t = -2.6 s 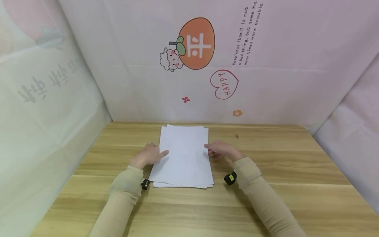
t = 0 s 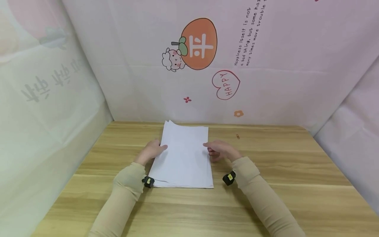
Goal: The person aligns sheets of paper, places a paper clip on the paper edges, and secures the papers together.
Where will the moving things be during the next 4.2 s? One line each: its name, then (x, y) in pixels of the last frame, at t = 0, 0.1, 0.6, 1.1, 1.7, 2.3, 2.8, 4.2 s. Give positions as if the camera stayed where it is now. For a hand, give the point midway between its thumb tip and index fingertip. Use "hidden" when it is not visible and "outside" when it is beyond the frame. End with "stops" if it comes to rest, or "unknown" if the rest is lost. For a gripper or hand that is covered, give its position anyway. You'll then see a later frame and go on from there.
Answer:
stack of white paper sheets: (184, 155) (184, 155) (185, 155) (185, 156) (185, 157) (186, 157) (185, 156) (185, 147)

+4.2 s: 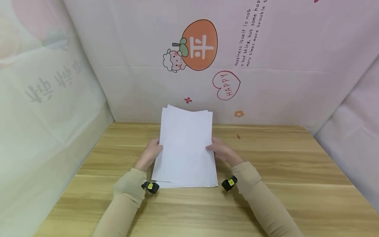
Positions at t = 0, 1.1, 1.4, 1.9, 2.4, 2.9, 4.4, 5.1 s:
stack of white paper sheets: (186, 147) (185, 135) (186, 132) (186, 129) (185, 128) (183, 129) (184, 133) (182, 134)
left hand: (165, 142) (165, 134) (166, 132) (166, 130) (165, 130) (162, 129) (164, 132) (163, 133)
right hand: (210, 143) (212, 132) (213, 130) (212, 127) (211, 127) (209, 128) (209, 130) (207, 131)

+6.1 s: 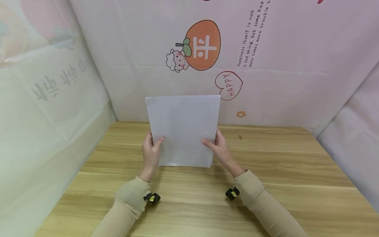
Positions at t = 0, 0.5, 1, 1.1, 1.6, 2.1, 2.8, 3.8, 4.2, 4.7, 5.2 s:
left hand: (165, 133) (166, 137) (166, 139) (166, 139) (165, 139) (165, 141) (165, 148) (164, 159) (163, 159) (163, 156) (164, 151)
right hand: (208, 133) (207, 138) (206, 139) (206, 139) (205, 139) (205, 141) (204, 152) (205, 159) (205, 160) (205, 158) (205, 149)

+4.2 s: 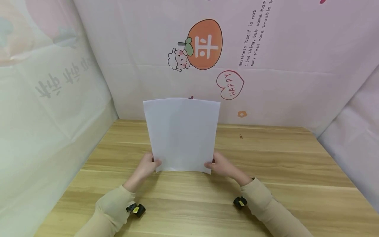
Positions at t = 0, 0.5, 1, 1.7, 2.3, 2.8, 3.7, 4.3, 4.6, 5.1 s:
left hand: (164, 158) (164, 155) (166, 150) (167, 147) (164, 139) (165, 135) (163, 133) (162, 128) stops
right hand: (206, 159) (206, 157) (206, 148) (207, 144) (209, 139) (214, 136) (212, 134) (214, 131) stops

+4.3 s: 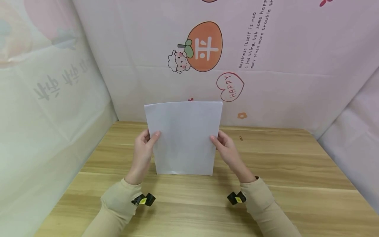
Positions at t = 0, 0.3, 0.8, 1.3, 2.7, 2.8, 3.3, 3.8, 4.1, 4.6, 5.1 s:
left hand: (162, 130) (163, 130) (164, 130) (163, 129) (159, 122) (159, 122) (160, 122) (160, 118) stops
right hand: (214, 133) (214, 133) (215, 132) (215, 132) (214, 125) (215, 124) (216, 122) (218, 119) stops

